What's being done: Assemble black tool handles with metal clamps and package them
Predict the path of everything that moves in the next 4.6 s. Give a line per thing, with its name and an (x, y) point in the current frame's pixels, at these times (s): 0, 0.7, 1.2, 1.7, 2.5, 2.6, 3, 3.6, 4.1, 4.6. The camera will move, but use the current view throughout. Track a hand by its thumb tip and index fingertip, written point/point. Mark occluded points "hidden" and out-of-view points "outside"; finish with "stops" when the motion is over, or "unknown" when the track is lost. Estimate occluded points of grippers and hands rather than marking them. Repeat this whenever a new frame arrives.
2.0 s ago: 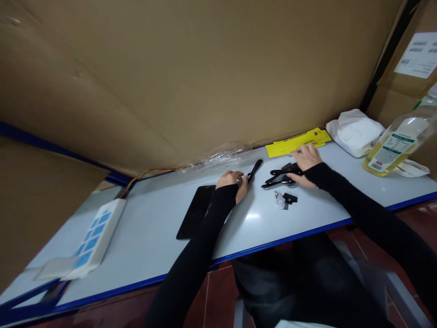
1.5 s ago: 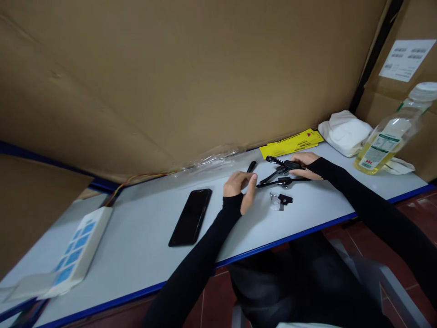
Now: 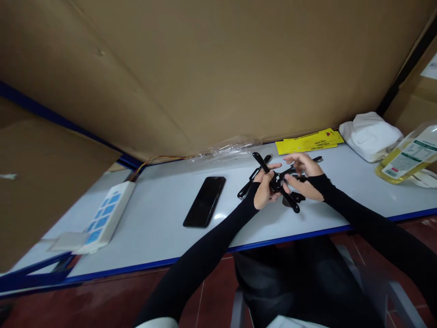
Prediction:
right hand: (285, 176)/(279, 171) (282, 181)/(277, 178) (284, 181)/(278, 175) (283, 180)/(275, 172) (284, 181)/(281, 175) (286, 180)/(280, 178) (288, 178)/(278, 177) (285, 180)/(278, 183) (287, 181)/(276, 179) (289, 179)/(282, 180)

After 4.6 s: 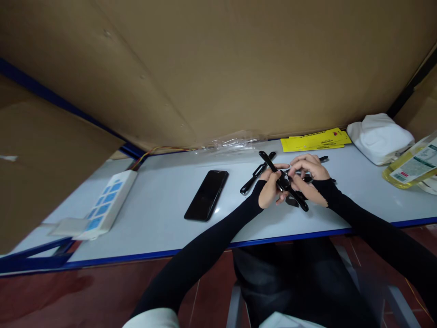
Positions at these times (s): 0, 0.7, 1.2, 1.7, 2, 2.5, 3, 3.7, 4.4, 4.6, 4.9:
black tool handle: (283, 181) (283, 181) (284, 182) (286, 183) (286, 176) (248, 168) (252, 172) (253, 167) stops
black tool handle: (305, 165) (305, 165) (305, 165) (305, 165) (305, 165) (305, 165) (305, 165) (301, 165) (301, 155) (289, 163) (284, 168)
clear plastic sleeves: (228, 145) (228, 145) (228, 145) (228, 145) (228, 145) (228, 145) (228, 158) (227, 154) (223, 149) stops
left hand: (285, 170)/(287, 165) (286, 171)/(288, 166) (286, 171)/(287, 167) (289, 165)/(287, 163) (292, 164)/(283, 174) (253, 160)/(251, 172) (259, 168)/(255, 170) (259, 164)/(256, 165) (240, 148)/(239, 152) (282, 156)/(283, 160) (286, 162)/(285, 169)
right hand: (294, 177)/(287, 178) (292, 180)/(281, 177) (291, 179)/(283, 176) (286, 168)/(283, 176) unknown

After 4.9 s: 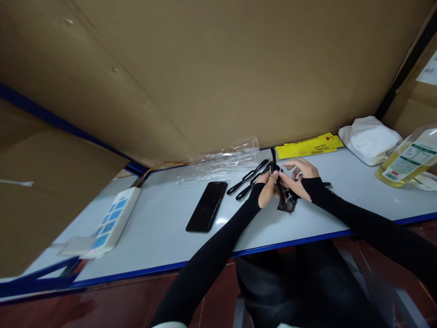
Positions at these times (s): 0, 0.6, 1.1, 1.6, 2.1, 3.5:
right hand: (277, 175)/(283, 170) (282, 177)/(282, 176) (284, 176)/(281, 170) (288, 175)/(283, 174) (285, 175)/(284, 179) (284, 177)/(278, 171)

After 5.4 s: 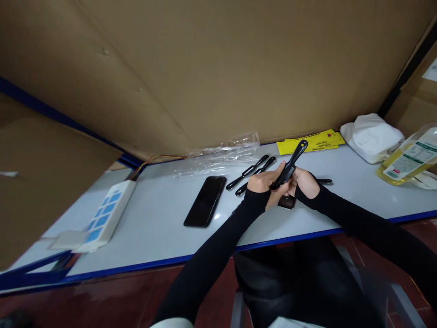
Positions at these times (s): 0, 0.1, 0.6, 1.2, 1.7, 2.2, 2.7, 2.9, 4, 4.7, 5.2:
black tool handle: (287, 170) (280, 168) (277, 171) (276, 169) (277, 169) (277, 170) (277, 170) (278, 170) (277, 164) (259, 171) (262, 174)
black tool handle: (306, 182) (306, 182) (306, 182) (306, 182) (306, 182) (306, 182) (306, 182) (306, 182) (306, 182) (306, 182) (296, 185)
small metal clamp: hidden hidden hidden hidden hidden hidden hidden hidden (292, 164) (304, 168) (315, 164)
left hand: (287, 180)/(284, 164) (285, 174)/(283, 170) (284, 169)/(284, 178) (283, 168)/(284, 179) (284, 169)/(284, 180) (283, 169)/(284, 181) (284, 171)/(283, 182) (285, 170)/(284, 182) (280, 167)/(281, 170) (253, 171)/(255, 170) (274, 180)/(273, 173)

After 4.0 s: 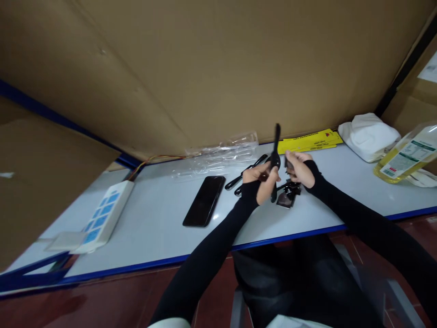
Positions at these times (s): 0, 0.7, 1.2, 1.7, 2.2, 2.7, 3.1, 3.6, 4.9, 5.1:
black tool handle: (275, 162) (257, 171) stops
black tool handle: (294, 183) (294, 183) (292, 184) (285, 157) (285, 175) (288, 175) (285, 171) stops
small metal clamp: (290, 163) (302, 166) (300, 170) stops
left hand: (278, 166)/(279, 169) (252, 170)/(253, 170) (273, 180)/(271, 172) unknown
right hand: (285, 146)/(291, 160) (292, 172)/(292, 167) (299, 186)/(291, 183) (285, 168)/(286, 172) (282, 175)/(281, 175) (287, 170)/(286, 182) (290, 168)/(284, 173) (287, 173)/(284, 170) (291, 170)/(287, 175) (287, 174)/(283, 171)

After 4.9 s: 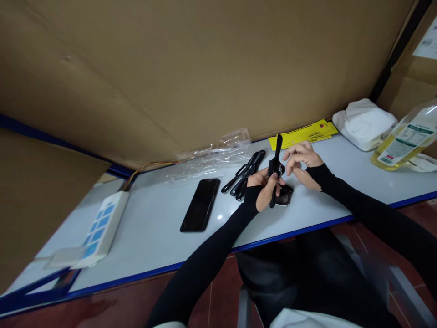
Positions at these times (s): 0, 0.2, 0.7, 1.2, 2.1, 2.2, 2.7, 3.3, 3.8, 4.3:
left hand: (282, 169)/(282, 182) (281, 169)/(282, 180) (280, 168)/(281, 179) (281, 168)/(281, 178) (280, 169)/(282, 178) (280, 169)/(282, 177) (280, 170)/(281, 179) (278, 170)/(280, 170) (280, 171)/(280, 174) (281, 172)/(281, 177)

